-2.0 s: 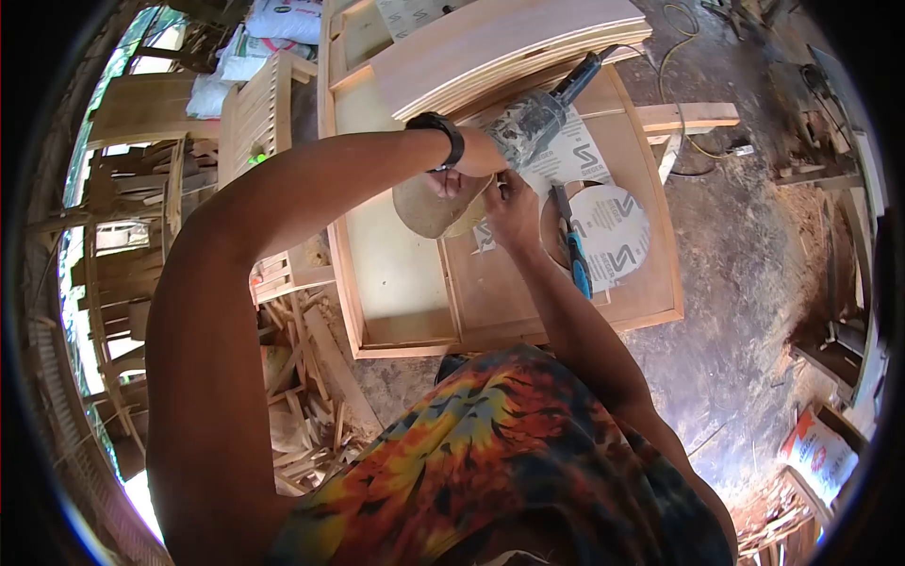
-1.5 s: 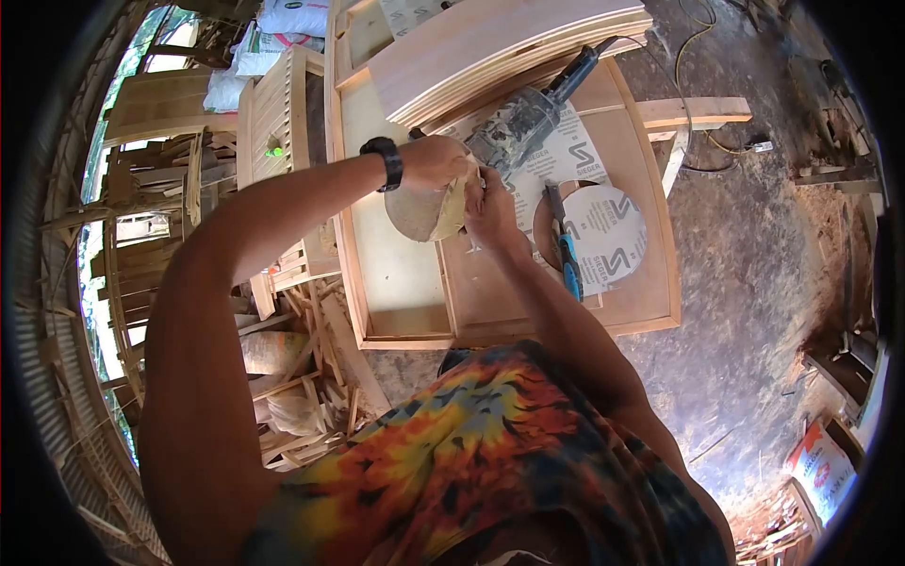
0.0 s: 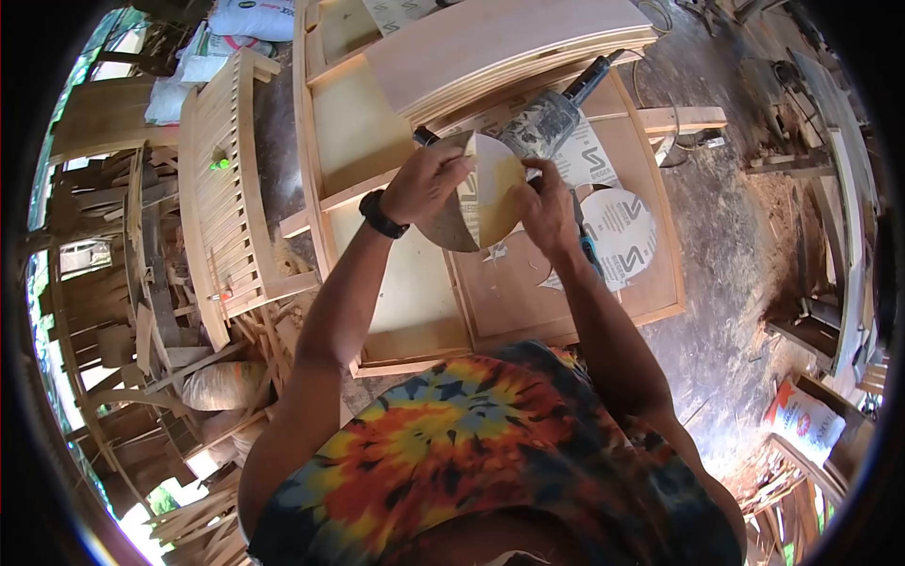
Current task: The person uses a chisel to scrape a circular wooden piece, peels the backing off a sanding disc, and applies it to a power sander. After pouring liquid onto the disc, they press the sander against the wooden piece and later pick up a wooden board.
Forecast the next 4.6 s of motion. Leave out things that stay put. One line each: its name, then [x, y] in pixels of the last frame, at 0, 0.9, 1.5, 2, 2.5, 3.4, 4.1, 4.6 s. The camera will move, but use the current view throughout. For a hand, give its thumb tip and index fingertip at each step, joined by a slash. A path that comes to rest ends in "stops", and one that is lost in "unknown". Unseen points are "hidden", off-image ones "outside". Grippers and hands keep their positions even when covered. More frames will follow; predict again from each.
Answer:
worn round sanding disc: [452, 198] [480, 172] [484, 164] [482, 178] [484, 189] [474, 181] [459, 162] [470, 186]
left hand: [472, 163]/[457, 176] [496, 223]/[506, 187] [477, 178]/[462, 191] [465, 188]/[463, 194] [451, 233]/[463, 208] [473, 208]/[474, 200] [442, 193]/[443, 183] [504, 225]/[507, 183]
right hand: [519, 182]/[524, 169] [506, 218]/[499, 213] [513, 209]/[504, 208] [508, 217]/[503, 212] [499, 230]/[493, 226] [491, 231]/[486, 213] [489, 234]/[486, 217] [512, 173]/[501, 177]

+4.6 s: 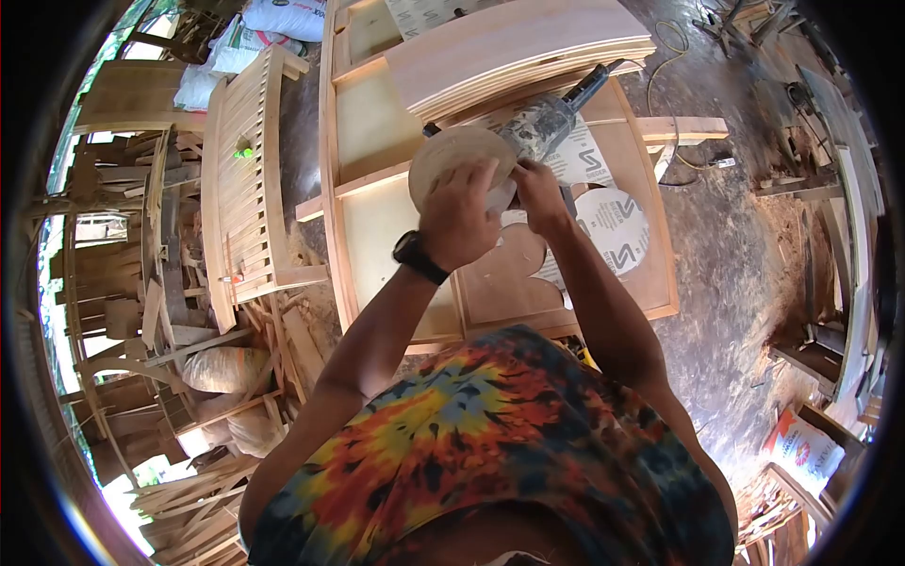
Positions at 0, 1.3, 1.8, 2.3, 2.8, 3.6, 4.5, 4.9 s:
worn round sanding disc: [455, 158] [442, 143] [369, 94] [399, 251] [404, 253] [381, 244] stops
power sander with round pad: [526, 137] [520, 146] [505, 141] [489, 144] [457, 170] [450, 173] stops
left hand: [490, 203]/[494, 164] [453, 148]/[452, 144] [364, 96]/[355, 89] [384, 222]/[385, 225] [390, 210]/[385, 203] [418, 190]/[423, 189] [421, 190]/[427, 191] [417, 186]/[423, 185]
right hand: [504, 162]/[496, 168] [493, 200]/[494, 186] [504, 174]/[509, 144] [445, 166]/[442, 157] [424, 161]/[432, 156] [431, 157]/[434, 144] [418, 163]/[417, 154] [432, 151]/[431, 149]

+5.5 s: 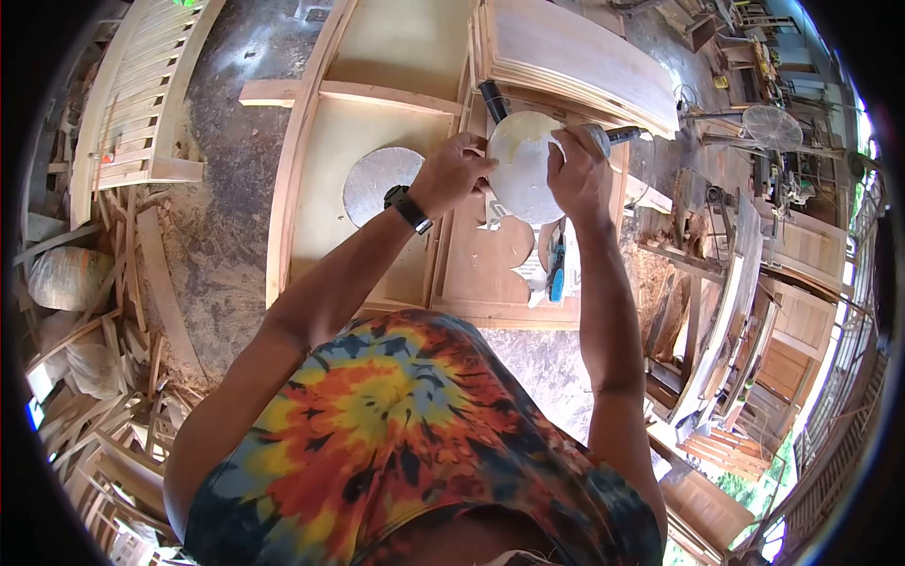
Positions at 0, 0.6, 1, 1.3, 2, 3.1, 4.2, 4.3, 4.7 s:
left hand: [493, 162]/[491, 150] [500, 132]/[509, 121] [500, 126]/[509, 116] [502, 128]/[510, 121] [507, 124]/[517, 112] [508, 122]/[517, 112] [508, 121]/[516, 119] [508, 120]/[514, 122] [510, 118]/[512, 114]
right hand: [560, 145]/[557, 136] [556, 158]/[558, 149] [559, 138]/[562, 136] [559, 132]/[559, 121] [572, 100]/[567, 98] [546, 136]/[545, 126] [539, 132]/[543, 127] [540, 124]/[544, 120] [564, 117]/[564, 113]

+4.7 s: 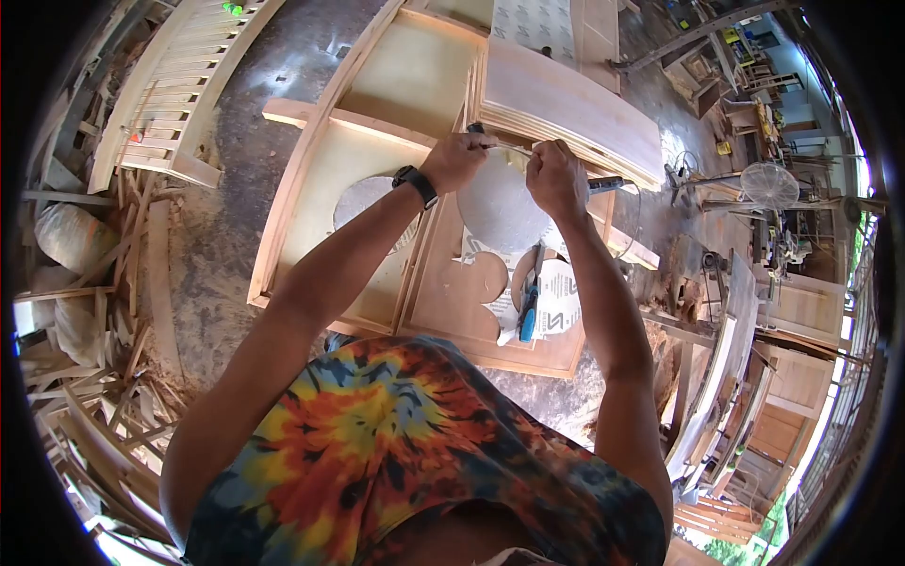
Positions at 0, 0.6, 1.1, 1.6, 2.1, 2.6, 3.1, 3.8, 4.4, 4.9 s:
power sander with round pad: [519, 191] [525, 195] [565, 205] [571, 209] [575, 213] [571, 208] [558, 201] [559, 201] [564, 201] [567, 203]
left hand: [485, 152]/[490, 151] [503, 144]/[490, 150] [542, 204]/[547, 203] [549, 206]/[552, 201] [552, 216]/[560, 217] [551, 201]/[558, 213] [541, 182]/[547, 184] [544, 189]/[547, 190] [550, 197]/[550, 196] [554, 197]/[554, 196]
right hand: [536, 153]/[537, 150] [574, 194]/[574, 194] [548, 252]/[538, 253] [547, 257]/[538, 258] [537, 253]/[528, 254] [540, 261]/[529, 263] [541, 268]/[535, 265] [538, 260]/[531, 262] [540, 265]/[532, 268] [536, 267]/[529, 270]

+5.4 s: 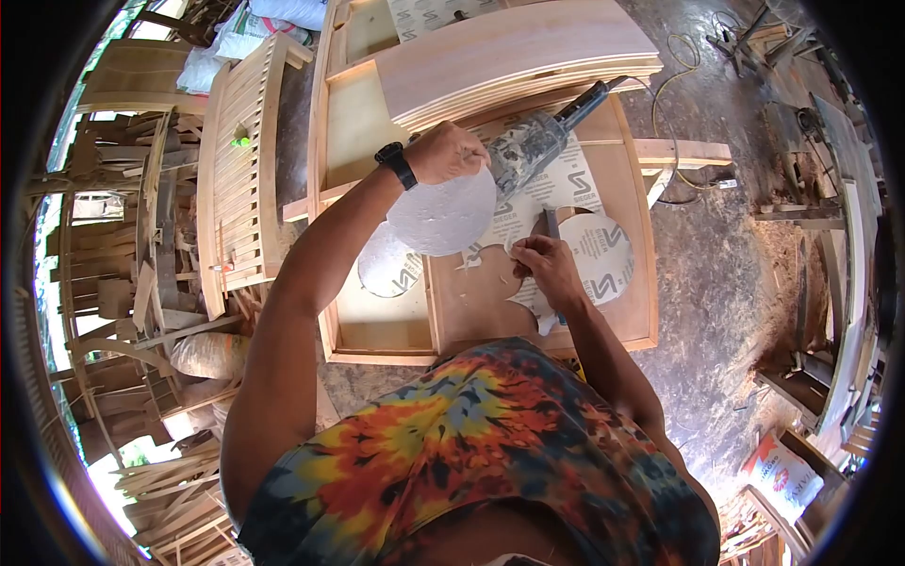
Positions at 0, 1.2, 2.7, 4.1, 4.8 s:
left hand: [476, 161]/[483, 162] [486, 164]/[485, 162] [480, 159]/[471, 157] [431, 142]/[421, 151] [405, 144]/[410, 150]
right hand: [516, 248]/[514, 253] [501, 207]/[496, 213] [494, 208]/[495, 214] [492, 220]/[495, 227] [490, 224]/[491, 231]

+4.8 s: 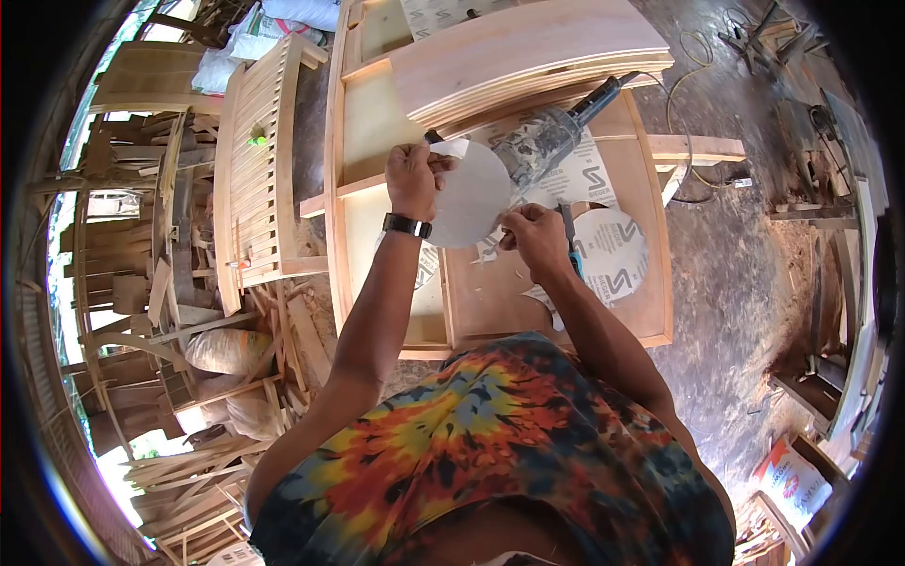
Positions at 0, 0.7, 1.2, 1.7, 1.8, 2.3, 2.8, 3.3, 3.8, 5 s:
left hand: [420, 138]/[425, 144] [470, 156]/[458, 156] [462, 165]/[463, 163] [458, 174]/[452, 178] [456, 175]/[452, 179] [451, 176]/[443, 182] [451, 169]/[442, 178] [469, 146]/[447, 157] [507, 185]/[491, 174] [485, 187]/[478, 186]
right hand: [504, 217]/[506, 224] [496, 224]/[499, 237] [506, 173]/[511, 184] [506, 180]/[505, 185] [508, 180]/[506, 186] [510, 182]/[507, 188] [509, 184]/[506, 188] [510, 184]/[505, 188] [506, 210]/[498, 217] [504, 211]/[499, 216]

